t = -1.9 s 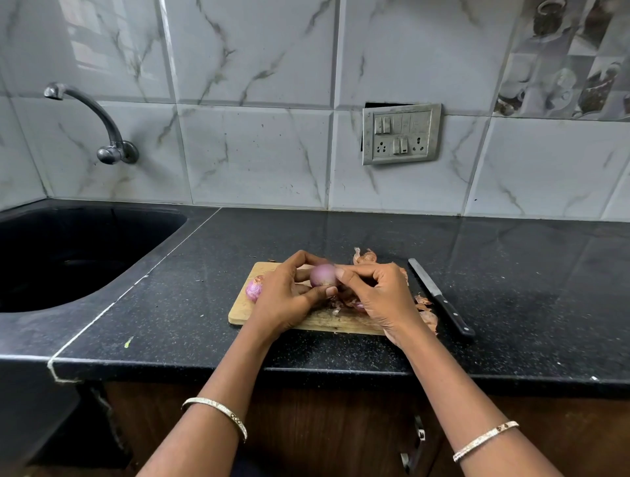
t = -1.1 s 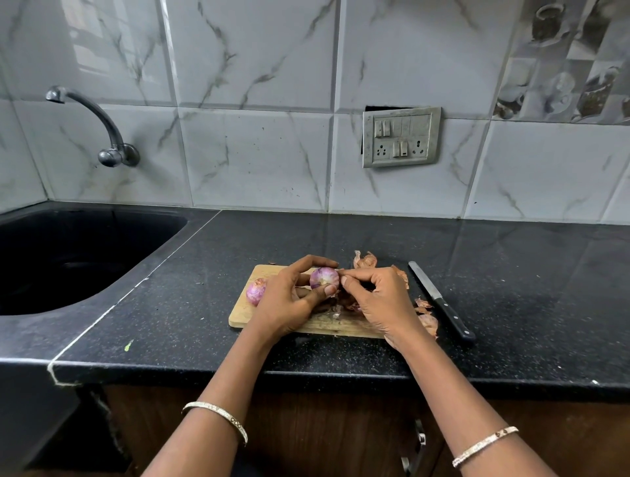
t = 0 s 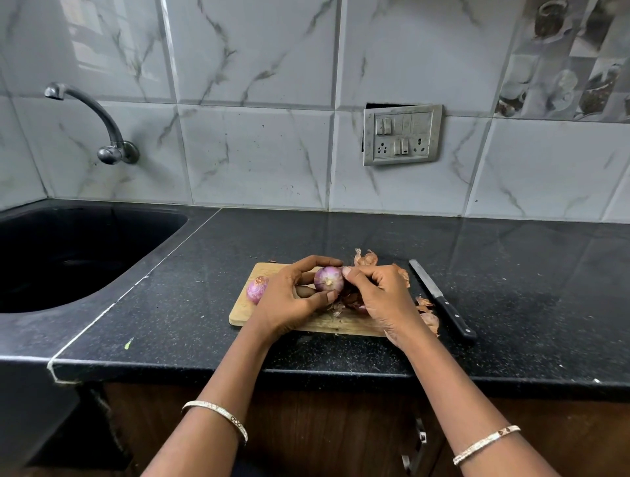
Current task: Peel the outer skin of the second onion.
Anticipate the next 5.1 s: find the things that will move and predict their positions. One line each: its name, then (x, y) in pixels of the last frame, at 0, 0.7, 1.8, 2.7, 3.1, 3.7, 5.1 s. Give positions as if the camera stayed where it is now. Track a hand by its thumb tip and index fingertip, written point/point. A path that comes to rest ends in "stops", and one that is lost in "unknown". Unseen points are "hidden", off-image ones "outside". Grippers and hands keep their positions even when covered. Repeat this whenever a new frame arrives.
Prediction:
small purple onion: (329, 280) (332, 284) (332, 279) (335, 283) (340, 291) (338, 288) (333, 281)
left hand: (334, 295)/(339, 266) (342, 305)/(339, 270) (340, 296)/(337, 267) (341, 293)/(341, 267) (343, 307)/(342, 272) (341, 299)/(342, 269) (326, 276)/(336, 265)
right hand: (342, 266)/(334, 279) (335, 266)/(336, 292) (332, 268)/(327, 286) (341, 263)/(346, 297) (342, 260)/(361, 297) (342, 261)/(342, 290) (343, 259)/(345, 289)

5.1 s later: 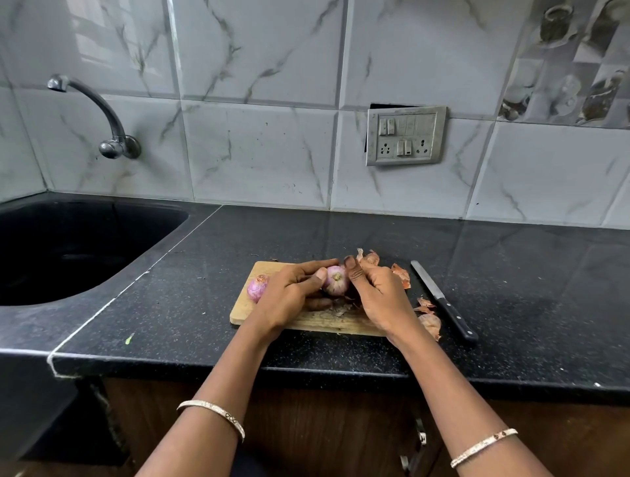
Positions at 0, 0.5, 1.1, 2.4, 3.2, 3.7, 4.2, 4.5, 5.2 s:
small purple onion: (336, 280) (335, 284) (341, 286) (344, 284) (348, 281) (337, 280) (337, 283) (338, 281) (350, 268)
left hand: (328, 275)/(339, 264) (339, 296)/(340, 262) (338, 308)/(329, 278) (339, 297)/(332, 278) (331, 280)/(334, 272) (335, 297)/(328, 274) (333, 301)/(323, 278) (342, 298)/(327, 273) (321, 273)/(315, 275)
right hand: (347, 258)/(348, 288) (344, 262)/(340, 287) (326, 276)/(329, 271) (352, 259)/(338, 267) (357, 253)/(337, 265) (337, 275)/(331, 257) (337, 292)/(336, 277) (337, 282)/(343, 258) (355, 259)/(348, 257)

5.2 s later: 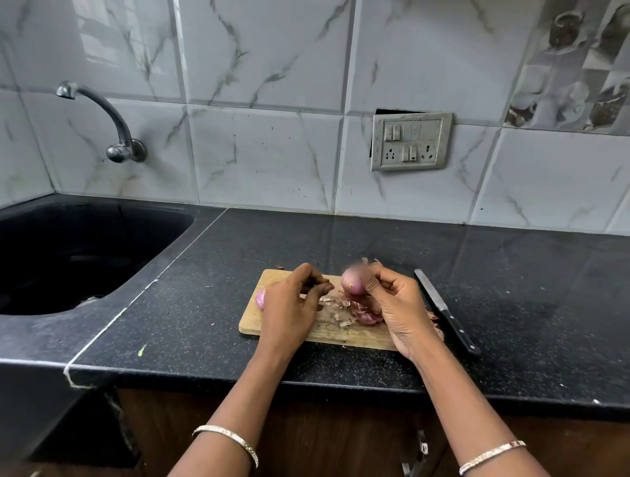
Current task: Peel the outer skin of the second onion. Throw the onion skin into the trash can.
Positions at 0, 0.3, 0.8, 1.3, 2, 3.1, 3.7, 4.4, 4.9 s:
small purple onion: (355, 280) (361, 278) (302, 279) (291, 279) stops
bunch of onion skins: (369, 303) (369, 303) (369, 303) (369, 303) (369, 303) (363, 290) (375, 287) (368, 292) (381, 297)
left hand: (327, 286)/(322, 288) (307, 275)/(314, 267) (244, 306)/(247, 277) (253, 298)/(257, 278) (307, 303)/(309, 286) (379, 319)/(336, 280) (381, 310)/(343, 286) (375, 325)/(349, 268) (372, 324)/(366, 278)
right hand: (361, 273)/(354, 270) (371, 259)/(357, 266) (290, 278)/(297, 267) (294, 253)/(293, 257) (417, 278)/(411, 267) (360, 273)/(356, 269) (380, 245)/(380, 244) (359, 276)/(363, 293) (389, 323)/(381, 274)

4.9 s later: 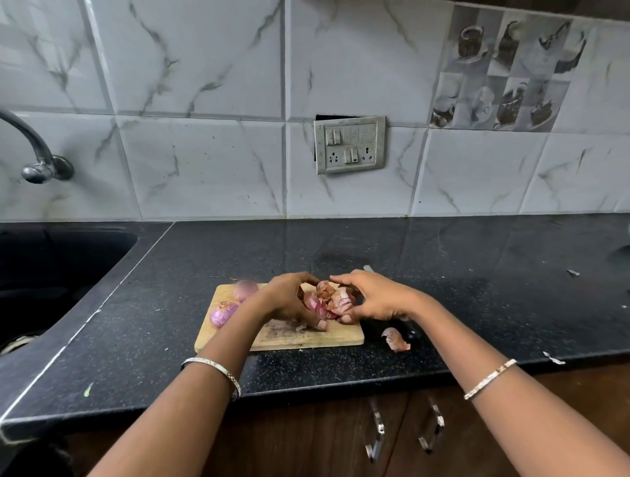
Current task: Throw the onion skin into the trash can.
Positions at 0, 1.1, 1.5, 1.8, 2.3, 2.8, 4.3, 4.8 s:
bunch of onion skins: (329, 301) (415, 302) (549, 428) outside outside outside hidden hidden
left hand: (325, 325)/(318, 282) (397, 309)/(405, 308) (520, 425)/(529, 420) outside outside outside (336, 344)/(348, 342) (302, 340)/(274, 306)
right hand: (342, 322)/(332, 276) (405, 305)/(404, 295) (537, 432)/(533, 416) outside outside outside (391, 323)/(373, 298) (337, 314)/(326, 287)

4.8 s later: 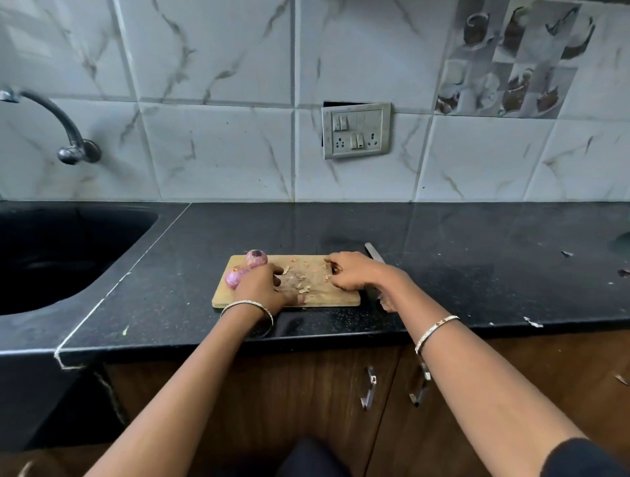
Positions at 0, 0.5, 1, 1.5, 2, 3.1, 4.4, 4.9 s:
right hand: (337, 280)/(328, 259) (340, 282)/(337, 273) (346, 279)/(345, 281) (336, 281)/(332, 268) (334, 275)/(338, 284) (352, 272)/(344, 280) (343, 268)/(341, 275) (285, 258)/(283, 251)

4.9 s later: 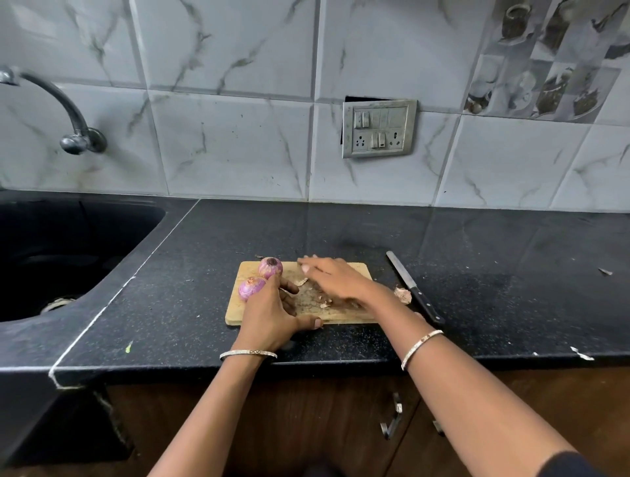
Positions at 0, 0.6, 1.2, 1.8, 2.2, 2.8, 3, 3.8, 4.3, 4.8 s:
small onion skin scraps: (323, 297) (339, 299) (342, 309) (356, 325) (344, 318) (347, 318) (346, 319) (343, 325) stops
left hand: (322, 325)/(293, 294) (322, 325)/(297, 292) (322, 324)/(296, 293) (310, 323)/(294, 301) (341, 345)/(365, 357) (357, 387)/(394, 398) (357, 387)/(393, 398) (358, 384)/(401, 397) stops
right hand: (305, 267)/(300, 259) (333, 270)/(329, 274) (329, 295)/(327, 304) (318, 306)/(311, 306) (328, 288)/(321, 281) (340, 287)/(334, 280) (324, 318)/(316, 310) (362, 308)/(360, 300) (364, 307)/(365, 298) (359, 301)/(359, 296)

